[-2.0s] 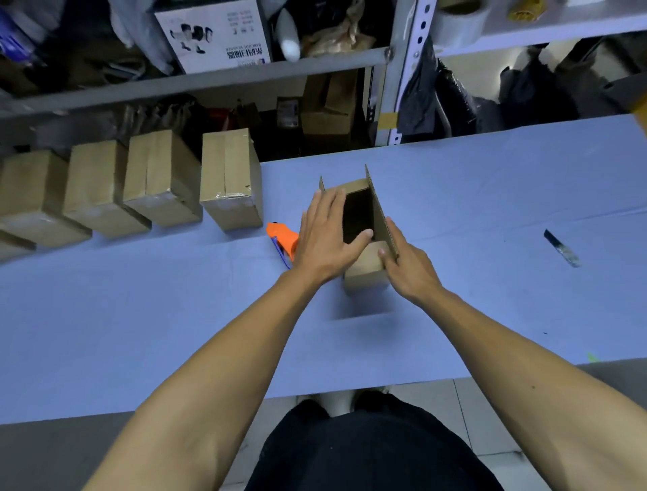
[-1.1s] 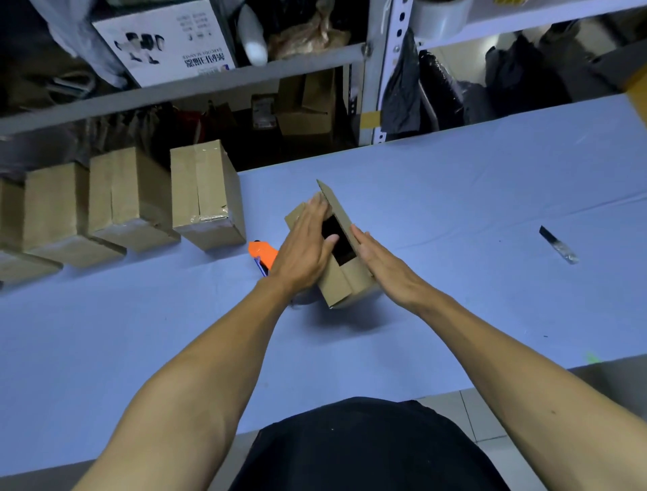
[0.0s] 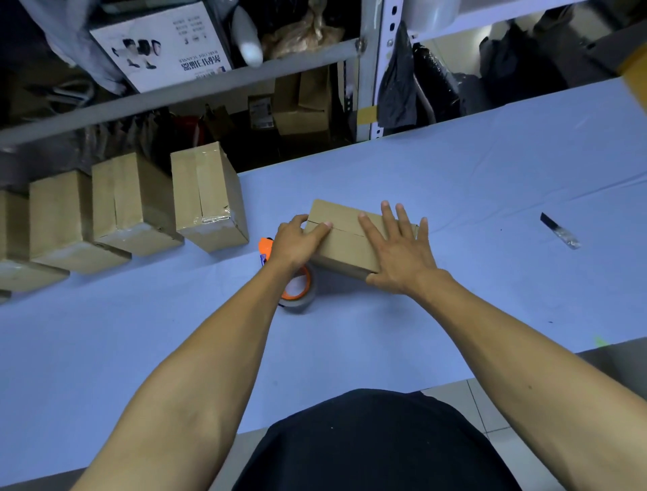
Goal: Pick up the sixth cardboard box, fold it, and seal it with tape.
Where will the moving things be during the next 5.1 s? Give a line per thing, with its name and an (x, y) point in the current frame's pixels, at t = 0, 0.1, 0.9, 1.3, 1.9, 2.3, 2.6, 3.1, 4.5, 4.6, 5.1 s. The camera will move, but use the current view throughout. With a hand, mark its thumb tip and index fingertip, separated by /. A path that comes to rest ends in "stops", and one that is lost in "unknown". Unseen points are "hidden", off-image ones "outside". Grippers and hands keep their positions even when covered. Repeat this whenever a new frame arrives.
brown cardboard box: (354, 243) (359, 241) (362, 245) (353, 245) (309, 225) (228, 270) (169, 299) (178, 314) (186, 299) (185, 301) (196, 316)
orange and blue tape dispenser: (286, 277) (286, 277) (286, 277) (286, 277) (286, 277) (286, 277) (286, 277) (286, 277) (210, 263) (176, 264) (55, 338)
left hand: (327, 221)/(310, 214) (333, 225)/(322, 222) (331, 238)/(316, 225) (323, 236)/(313, 225) (269, 220)/(270, 207) (179, 269)/(179, 253) (121, 302)/(124, 285) (152, 323)/(138, 293) (187, 328)/(170, 291) (184, 326)/(168, 290) (139, 334)/(130, 314)
right hand: (364, 275)/(365, 209) (374, 269)/(369, 209) (369, 272)/(376, 210) (361, 271)/(368, 211) (320, 252)/(319, 191) (245, 294)/(233, 244) (185, 323)/(179, 276) (195, 327)/(187, 288) (238, 281)/(261, 240) (223, 274)/(235, 236) (135, 318)/(151, 280)

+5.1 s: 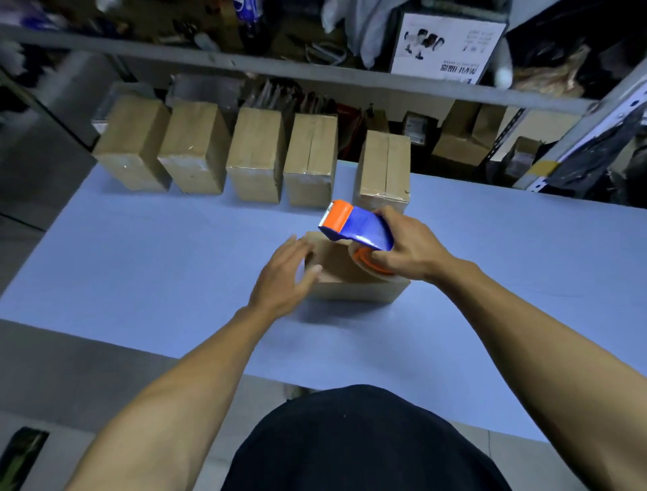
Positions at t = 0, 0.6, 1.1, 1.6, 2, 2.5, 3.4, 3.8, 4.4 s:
brown cardboard box: (352, 273) (352, 273) (352, 273) (352, 273) (352, 273) (360, 270) (363, 265) (374, 263) (377, 261)
orange and blue tape dispenser: (360, 233) (342, 231) (350, 241) (364, 243) (365, 241) (356, 244) (417, 259) (419, 259) (464, 269)
left hand: (315, 265)/(309, 246) (309, 226)/(315, 228) (295, 253)/(300, 252) (298, 255)/(305, 258) (299, 253)/(291, 257) (316, 235)/(319, 238) (315, 235)/(311, 231) (388, 281)/(372, 239) (399, 295)/(388, 237)
right hand: (363, 249)/(369, 224) (346, 249)/(350, 220) (356, 255)/(352, 220) (371, 257)/(363, 221) (372, 254)/(366, 219) (362, 246)/(357, 221) (421, 270)/(415, 240) (423, 271)/(417, 241) (470, 281)/(461, 252)

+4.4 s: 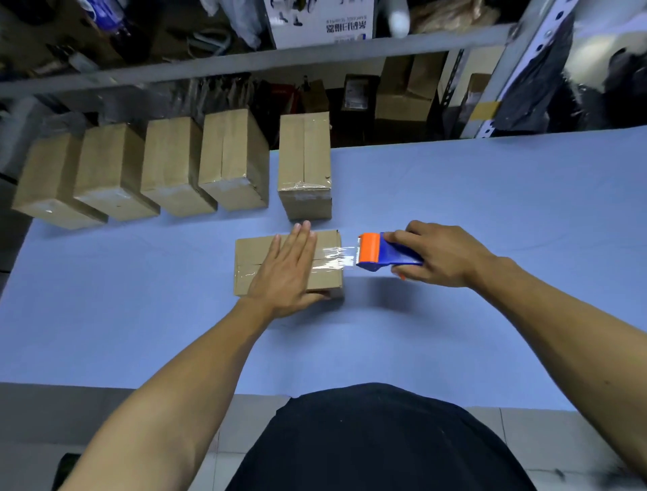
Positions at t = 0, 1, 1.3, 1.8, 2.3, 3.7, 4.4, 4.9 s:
brown cardboard box: (290, 265) (292, 264) (290, 265) (288, 265) (289, 267) (302, 301) (302, 301) (310, 303)
orange and blue tape dispenser: (389, 251) (367, 252) (367, 252) (365, 258) (387, 236) (319, 261) (362, 277) (365, 280)
left hand: (329, 292)/(309, 232) (335, 246)/(324, 236) (340, 249)/(325, 235) (340, 253)/(325, 238) (341, 242)/(329, 235) (299, 214)/(299, 222) (308, 226)/(313, 230) (312, 243)/(287, 225)
right hand: (393, 266)/(382, 235) (353, 253)/(359, 239) (356, 259)/(361, 238) (362, 266)/(368, 255) (375, 229)/(386, 207) (343, 257)/(344, 208) (376, 280)/(378, 236) (376, 284)/(380, 239)

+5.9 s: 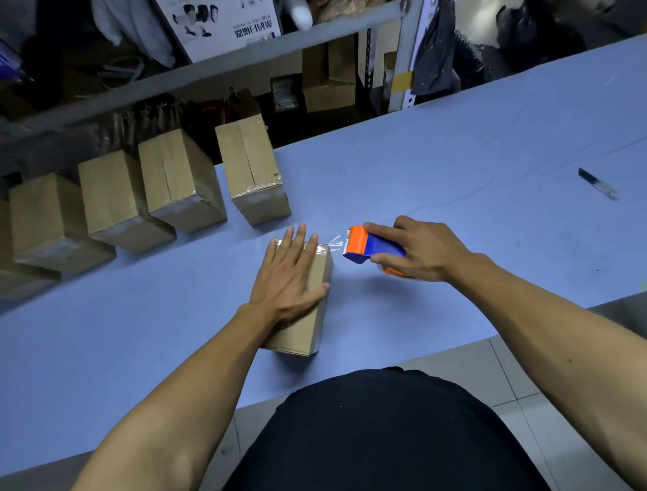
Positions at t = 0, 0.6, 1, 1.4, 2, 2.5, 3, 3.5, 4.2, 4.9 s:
brown cardboard box: (299, 299) (304, 299) (300, 299) (298, 300) (251, 247) (244, 253) (245, 245) (243, 251) (276, 303) (267, 279)
orange and blue tape dispenser: (377, 248) (352, 245) (348, 242) (337, 256) stops
left hand: (325, 281)/(313, 232) (332, 277)/(309, 234) (284, 256)/(266, 227) (270, 249)/(269, 248) (235, 222)/(226, 215) (221, 235)/(225, 243) (254, 241)/(238, 230) (213, 232)/(237, 230) (261, 275)/(246, 260) (235, 275)/(224, 289)
right hand: (373, 252)/(366, 218) (344, 245)/(343, 234) (356, 263)/(348, 241) (332, 242)/(335, 256) (284, 209)/(284, 209) (281, 213)/(287, 229) (260, 235)/(278, 226) (275, 220)/(266, 222) (268, 276)/(268, 255) (287, 249)/(321, 225)

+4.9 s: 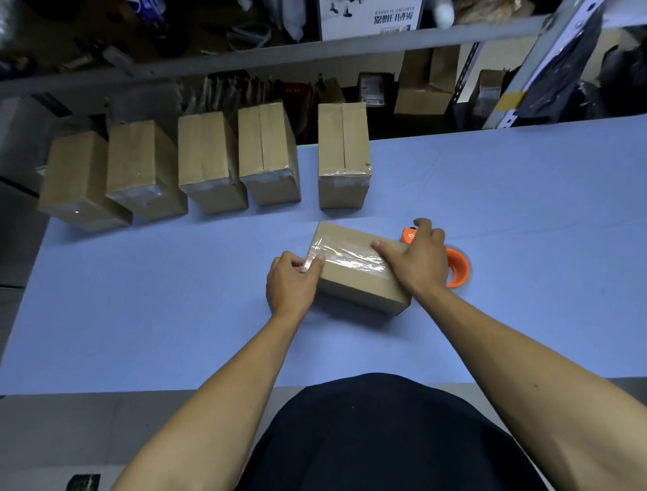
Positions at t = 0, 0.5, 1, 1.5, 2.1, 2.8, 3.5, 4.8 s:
brown cardboard box: (359, 266) (359, 263) (365, 270) (371, 277) (377, 280) (371, 283) (371, 283) (373, 278)
orange and blue tape dispenser: (443, 259) (443, 259) (443, 259) (439, 252) (455, 233) (431, 199) (417, 216) (433, 224)
left hand: (319, 255)/(304, 266) (323, 256)/(307, 243) (350, 266)/(336, 244) (378, 256)/(360, 218) (377, 255)/(358, 223) (391, 175)/(388, 182) (327, 202)/(328, 200) (347, 228)/(339, 247)
right hand: (377, 241)/(412, 225) (399, 242)/(406, 236) (388, 247)/(417, 234) (412, 247)/(417, 240) (461, 235)/(465, 231) (416, 218)/(446, 198) (416, 230)/(418, 186) (432, 241)/(431, 208)

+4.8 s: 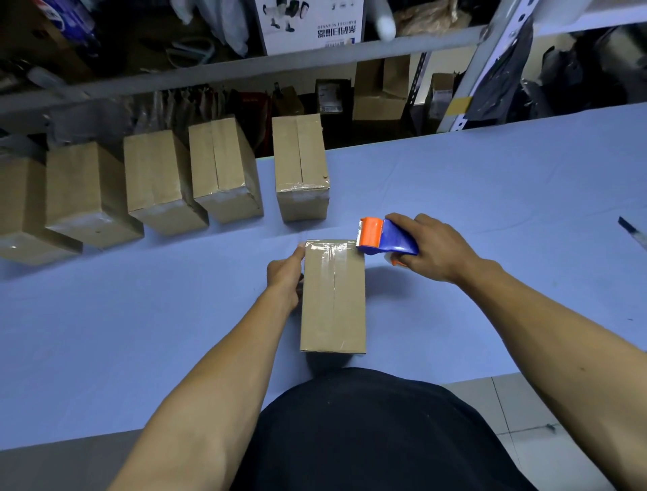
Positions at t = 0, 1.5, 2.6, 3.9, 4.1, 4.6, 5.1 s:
brown cardboard box: (334, 297) (338, 301) (331, 309) (314, 264) (310, 259) (310, 257) (304, 285)
orange and blue tape dispenser: (388, 238) (385, 252) (392, 270) stops
left hand: (308, 244)/(301, 264) (366, 284)/(348, 238) (303, 244)/(298, 245) (279, 244)/(282, 237) (300, 243)/(285, 232) (287, 256)/(274, 240) (293, 256)/(283, 232)
right hand: (391, 253)/(388, 219) (373, 262)/(385, 240) (352, 240)/(347, 242) (351, 224)/(342, 234) (320, 240)/(334, 231) (348, 246)/(339, 230) (321, 244)/(318, 224)

